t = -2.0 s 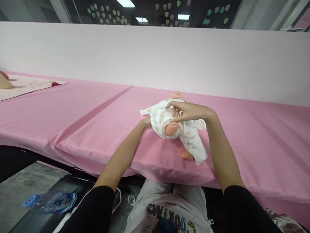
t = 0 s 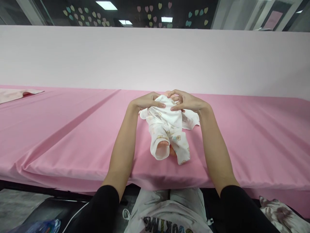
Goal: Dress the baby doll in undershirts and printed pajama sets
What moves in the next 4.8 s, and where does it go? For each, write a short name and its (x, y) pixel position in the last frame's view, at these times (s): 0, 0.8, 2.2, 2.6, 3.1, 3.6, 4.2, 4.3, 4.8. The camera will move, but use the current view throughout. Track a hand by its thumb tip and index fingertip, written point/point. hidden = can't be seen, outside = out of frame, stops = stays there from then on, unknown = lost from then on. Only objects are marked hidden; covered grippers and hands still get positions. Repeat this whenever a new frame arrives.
printed pajama pants: (166, 127) (167, 129) (165, 130) (164, 130) (163, 130) (162, 131) stops
left hand: (166, 108)/(166, 107) (163, 114)/(168, 107) (166, 116)/(171, 108) (167, 106)/(171, 100) (165, 108)/(170, 100) (164, 110)/(169, 104) (166, 108)/(170, 96) (166, 107)/(169, 96) (168, 106)/(170, 103)
right hand: (169, 111)/(169, 101) (164, 106)/(168, 105) (167, 111)/(163, 104) (165, 109)/(163, 104) (164, 111)/(161, 107) (166, 110)/(162, 103) stops

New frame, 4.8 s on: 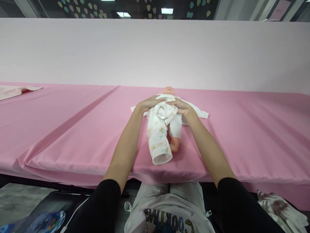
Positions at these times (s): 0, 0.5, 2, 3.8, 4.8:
printed pajama pants: (160, 127) (160, 128) (163, 133) (166, 139) (168, 139)
left hand: (168, 102)/(170, 99) (166, 102)/(170, 100) (167, 121)/(172, 111) (167, 119)/(169, 117) (165, 130)/(178, 110)
right hand: (165, 104)/(162, 100) (163, 100)/(162, 100) (175, 126)/(183, 133) (164, 124)/(173, 108) (171, 126)/(170, 109)

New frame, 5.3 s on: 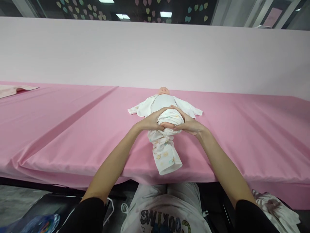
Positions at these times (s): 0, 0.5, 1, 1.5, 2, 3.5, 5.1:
printed pajama pants: (165, 138) (167, 138) (169, 135) (168, 135) (171, 135) (169, 136) (167, 135)
left hand: (163, 128)/(173, 107) (170, 125)/(173, 110) (161, 119)/(163, 112) (161, 115)/(162, 110) (165, 112)/(165, 106) (162, 116)/(152, 118) (158, 104)/(153, 110)
right hand: (175, 129)/(171, 105) (182, 126)/(178, 123) (179, 117)/(179, 114) (172, 143)/(171, 144) (175, 112)/(172, 112) (169, 110)/(174, 110) (177, 106)/(180, 111)

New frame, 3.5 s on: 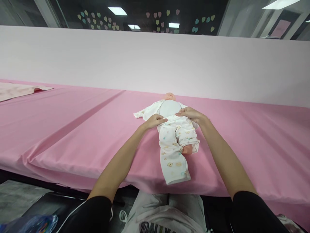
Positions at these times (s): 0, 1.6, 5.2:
printed pajama pants: (174, 142) (177, 141) (178, 137)
left hand: (168, 122)/(158, 123) (163, 109)/(159, 115) (160, 112)/(161, 113)
right hand: (175, 116)/(180, 116) (183, 112)/(186, 117) (186, 116)/(190, 118)

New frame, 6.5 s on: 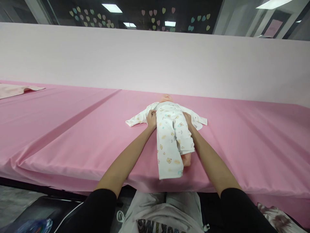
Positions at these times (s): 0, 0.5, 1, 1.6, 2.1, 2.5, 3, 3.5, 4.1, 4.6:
printed pajama pants: (172, 135) (169, 143) stops
left hand: (154, 113)/(157, 112) (151, 112)/(148, 109) (167, 99)/(166, 99) (174, 114)/(172, 107) (174, 115)/(170, 111) (169, 103)/(170, 104) (170, 103)/(171, 104) (167, 103)/(170, 101) (166, 104)/(169, 101) (163, 104)/(167, 102)
right hand: (182, 115)/(185, 117) (191, 112)/(192, 111) (190, 111)/(192, 110) (171, 104)/(173, 108) (169, 99)/(168, 102) (173, 102)/(170, 103) (172, 102)/(171, 102) (170, 103)/(169, 103) stops

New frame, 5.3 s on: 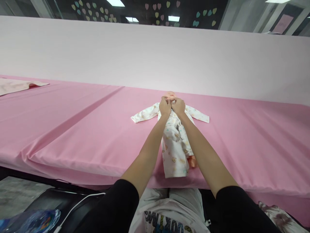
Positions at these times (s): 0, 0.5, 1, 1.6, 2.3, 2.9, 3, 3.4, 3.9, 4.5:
left hand: (169, 100)/(168, 98) (167, 102)/(168, 98) (168, 102)/(165, 98) (169, 100)/(170, 101) (168, 103)/(167, 99) (170, 103)/(169, 102) (169, 103)/(170, 102) (172, 109)/(174, 108) (176, 107)/(177, 107) (175, 108)/(176, 108)
right hand: (171, 101)/(170, 102) (171, 103)/(170, 104) (170, 102)/(170, 103) (172, 101)/(171, 101) (171, 103)/(171, 103) (173, 102)/(172, 102) (173, 102)/(172, 102) (174, 107)/(173, 106) (181, 107)/(178, 106) (179, 108)/(175, 107)

